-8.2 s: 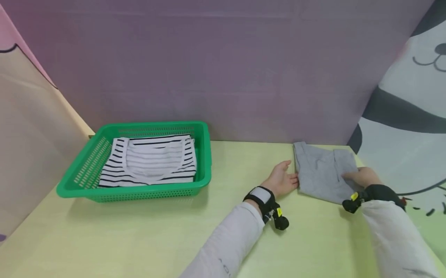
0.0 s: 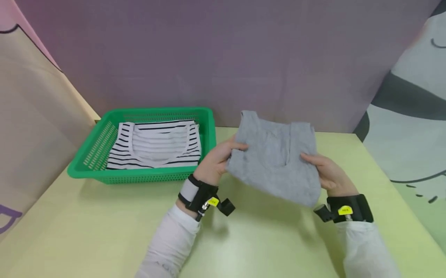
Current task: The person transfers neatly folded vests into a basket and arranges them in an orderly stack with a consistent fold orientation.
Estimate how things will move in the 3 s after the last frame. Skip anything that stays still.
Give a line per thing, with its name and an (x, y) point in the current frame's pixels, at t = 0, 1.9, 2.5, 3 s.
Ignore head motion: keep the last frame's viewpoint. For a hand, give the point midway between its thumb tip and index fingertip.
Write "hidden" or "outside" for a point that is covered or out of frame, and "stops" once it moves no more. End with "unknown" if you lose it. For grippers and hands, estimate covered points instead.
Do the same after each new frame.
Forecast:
folded gray vest: (274, 158) (241, 167) (229, 167) (222, 165)
left hand: (251, 137) (213, 149) (202, 150) (195, 150)

